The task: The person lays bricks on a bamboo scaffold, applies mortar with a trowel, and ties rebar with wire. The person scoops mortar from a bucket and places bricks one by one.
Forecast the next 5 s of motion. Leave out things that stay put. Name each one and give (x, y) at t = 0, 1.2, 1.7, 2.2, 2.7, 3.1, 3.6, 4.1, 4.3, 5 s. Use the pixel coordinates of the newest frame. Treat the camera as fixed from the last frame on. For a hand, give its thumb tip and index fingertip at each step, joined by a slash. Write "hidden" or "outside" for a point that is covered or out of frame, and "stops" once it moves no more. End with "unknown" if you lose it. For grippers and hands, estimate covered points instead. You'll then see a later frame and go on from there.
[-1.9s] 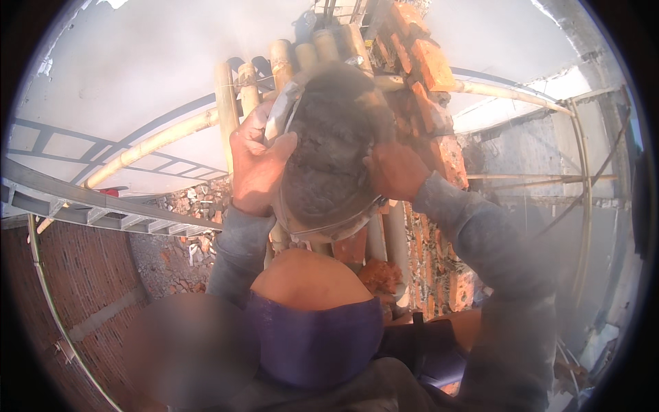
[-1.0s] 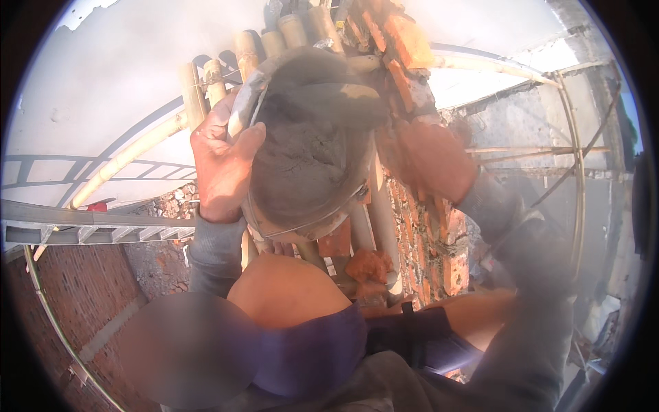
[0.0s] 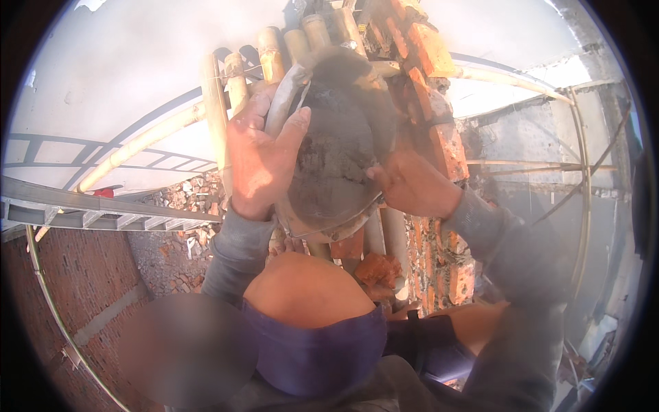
round mortar bucket: (334, 144) (263, 148) (254, 146) (263, 149) (319, 160) (314, 158) (264, 173) stops
steel trowel with wooden handle: (345, 165) (555, 152) (456, 118) (488, 185) (368, 142) (306, 191) (387, 218) (520, 175) (468, 167) (458, 161)
left hand: (302, 114)/(298, 86) (194, 145)/(198, 135) (184, 145)/(185, 137) (188, 151)/(193, 146) (258, 200)/(245, 162) (285, 207)/(262, 172) (214, 230)/(199, 205) (386, 403)/(373, 390) (394, 390)/(382, 373) (399, 373)/(387, 362)
right hand: (364, 171)/(386, 179) (567, 190)/(558, 200) (444, 165)/(444, 164) (493, 226)/(494, 213) (422, 196)/(416, 180) (325, 235)/(336, 237) (446, 292)/(434, 288) (528, 240)/(526, 231) (467, 215)/(469, 209) (458, 223)/(458, 209)

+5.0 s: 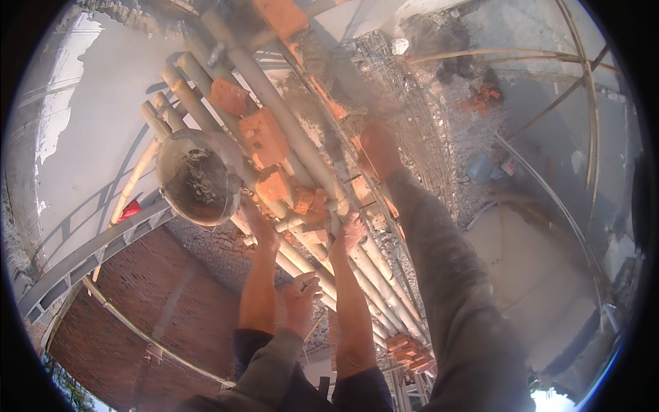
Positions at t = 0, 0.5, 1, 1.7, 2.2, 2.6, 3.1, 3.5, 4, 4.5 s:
steel trowel with wooden handle: (353, 93) (443, 135) (211, 176) (233, 175) (224, 176) (314, 80) (311, 75) (328, 102) (295, 106) (327, 108)
left hand: (316, 282)/(315, 274) (319, 276)/(320, 268) (312, 266)/(316, 261) (299, 262)/(305, 258) (302, 266)/(304, 260) (299, 267)/(303, 261) (307, 275)/(309, 269) stops
right hand: (366, 150)/(365, 136) (443, 220)/(443, 204) (253, 200)/(248, 185) (260, 185)/(258, 179) (271, 200)/(276, 192) (321, 115)/(332, 127) (305, 117)/(305, 129) (351, 140)/(342, 147) (311, 156)/(316, 160) (343, 133)/(341, 134)

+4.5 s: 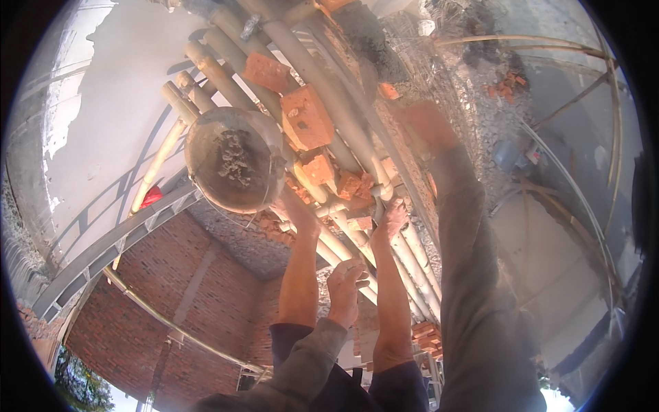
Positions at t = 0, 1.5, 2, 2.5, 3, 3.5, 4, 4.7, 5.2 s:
round mortar bucket: (235, 161) (235, 161) (235, 161) (235, 161) (235, 161) (241, 154) (250, 147) (237, 159) (237, 163)
steel trowel with wooden handle: (379, 88) (408, 143) (257, 145) (260, 163) (246, 160) (271, 146) (270, 168) (307, 187) (487, 168)
left hand: (360, 267)/(362, 262) (361, 264)/(365, 260) (362, 257)/(365, 254) (343, 248)/(348, 242) (332, 255)/(337, 247) (224, 183)/(222, 175) (234, 183)/(230, 178) (215, 194)/(213, 184) (370, 287)/(358, 272)
right hand: (397, 115)/(393, 116) (427, 166)/(414, 174) (302, 186)/(296, 177) (291, 186)/(291, 182) (271, 178)/(276, 173) (301, 183)/(295, 178) (298, 187)/(301, 187) (358, 226)/(358, 213) (499, 237)/(502, 234)

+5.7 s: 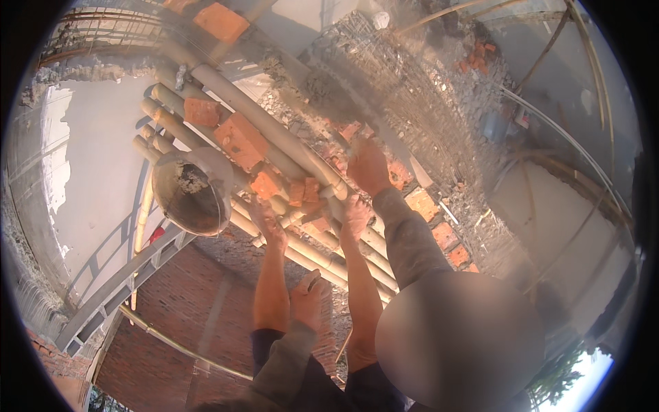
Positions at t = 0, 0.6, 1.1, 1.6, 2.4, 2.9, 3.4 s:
steel trowel with wooden handle: (338, 108) (306, 79) (421, 137) (189, 165) (216, 202) (226, 201) (344, 130)
left hand: (321, 283)/(317, 272) (326, 267)/(326, 257) (330, 254)/(335, 246) (309, 241)/(309, 232) (282, 240)/(284, 231) (310, 234)/(314, 228) (332, 246)/(335, 241)
right hand: (353, 157)/(354, 144) (329, 130)/(333, 122) (437, 188)/(436, 186) (234, 183)/(224, 172) (235, 203)/(247, 201) (270, 226)/(272, 216) (357, 193)/(358, 180)

